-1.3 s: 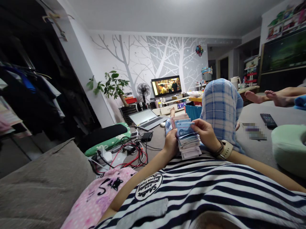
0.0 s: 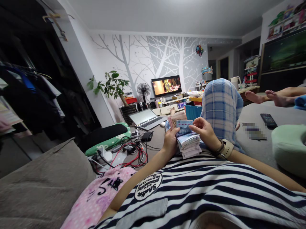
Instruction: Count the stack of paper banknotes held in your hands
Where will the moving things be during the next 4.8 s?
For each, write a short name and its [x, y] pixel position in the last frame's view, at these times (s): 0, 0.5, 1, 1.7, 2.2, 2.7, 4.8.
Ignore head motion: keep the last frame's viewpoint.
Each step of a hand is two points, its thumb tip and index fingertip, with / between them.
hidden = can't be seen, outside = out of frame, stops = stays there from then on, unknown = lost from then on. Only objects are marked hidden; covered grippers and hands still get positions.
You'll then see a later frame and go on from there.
right hand: [187, 126]/[194, 126] [188, 125]/[195, 130] [190, 123]/[196, 129] [189, 123]/[195, 125] [190, 123]/[192, 128] [189, 125]/[190, 128] [216, 130]/[203, 123]

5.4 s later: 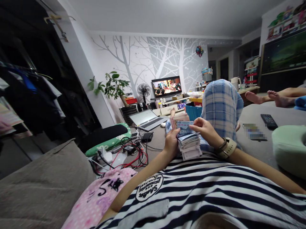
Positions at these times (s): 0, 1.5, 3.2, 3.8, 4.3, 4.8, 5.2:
right hand: [187, 126]/[194, 127] [192, 123]/[194, 131] [191, 125]/[195, 127] [190, 127]/[192, 130] [189, 128]/[192, 132] [193, 123]/[193, 132] [189, 127]/[195, 130]

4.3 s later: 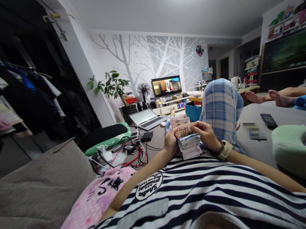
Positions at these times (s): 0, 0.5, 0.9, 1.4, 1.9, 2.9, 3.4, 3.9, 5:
right hand: [188, 127]/[192, 131] [192, 123]/[193, 132] [189, 126]/[194, 129] [190, 124]/[193, 130] [188, 126]/[192, 129] [190, 125]/[192, 129] [190, 125]/[192, 129] [193, 122]/[194, 130] [191, 124]/[195, 130]

